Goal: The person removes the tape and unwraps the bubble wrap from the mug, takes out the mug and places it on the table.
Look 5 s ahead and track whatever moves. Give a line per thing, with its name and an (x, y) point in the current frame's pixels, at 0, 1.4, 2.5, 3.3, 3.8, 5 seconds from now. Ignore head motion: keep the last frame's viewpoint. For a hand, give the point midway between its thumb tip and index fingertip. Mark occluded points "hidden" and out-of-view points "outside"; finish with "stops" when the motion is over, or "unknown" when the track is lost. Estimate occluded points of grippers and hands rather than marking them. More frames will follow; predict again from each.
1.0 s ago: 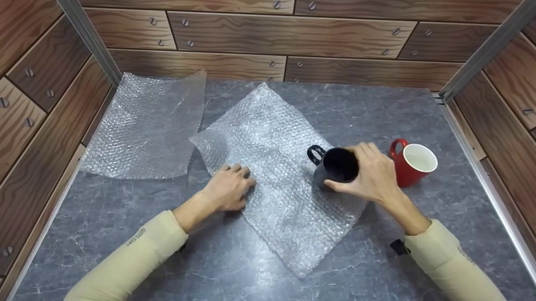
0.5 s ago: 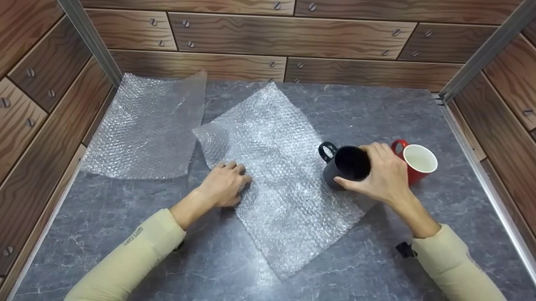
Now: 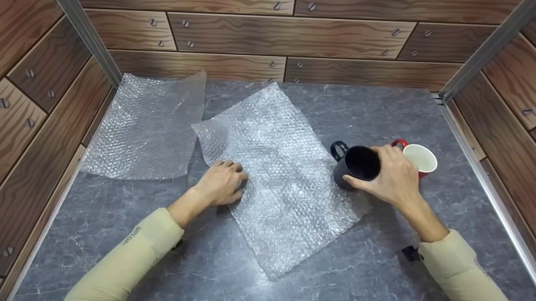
black mug: (357, 167) (368, 172) (368, 170) (366, 169) (371, 167) (371, 167)
clear bubble wrap sheet: (279, 171) (276, 171) (273, 169) (271, 166) stops
left hand: (253, 187) (246, 185) (245, 179) (244, 174) (244, 171) (259, 191)
right hand: (363, 169) (374, 171) (377, 166) (356, 174) (331, 188) (320, 210)

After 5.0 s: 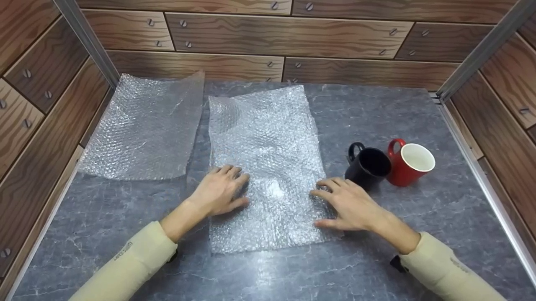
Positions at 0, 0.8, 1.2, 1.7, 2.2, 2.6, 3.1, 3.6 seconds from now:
left hand: (258, 191) (259, 212) (261, 213) (261, 212) (260, 210) (261, 208) (256, 202) (256, 201)
right hand: (318, 210) (314, 211) (313, 211) (313, 210) (313, 209) (312, 210) (307, 203) (307, 202)

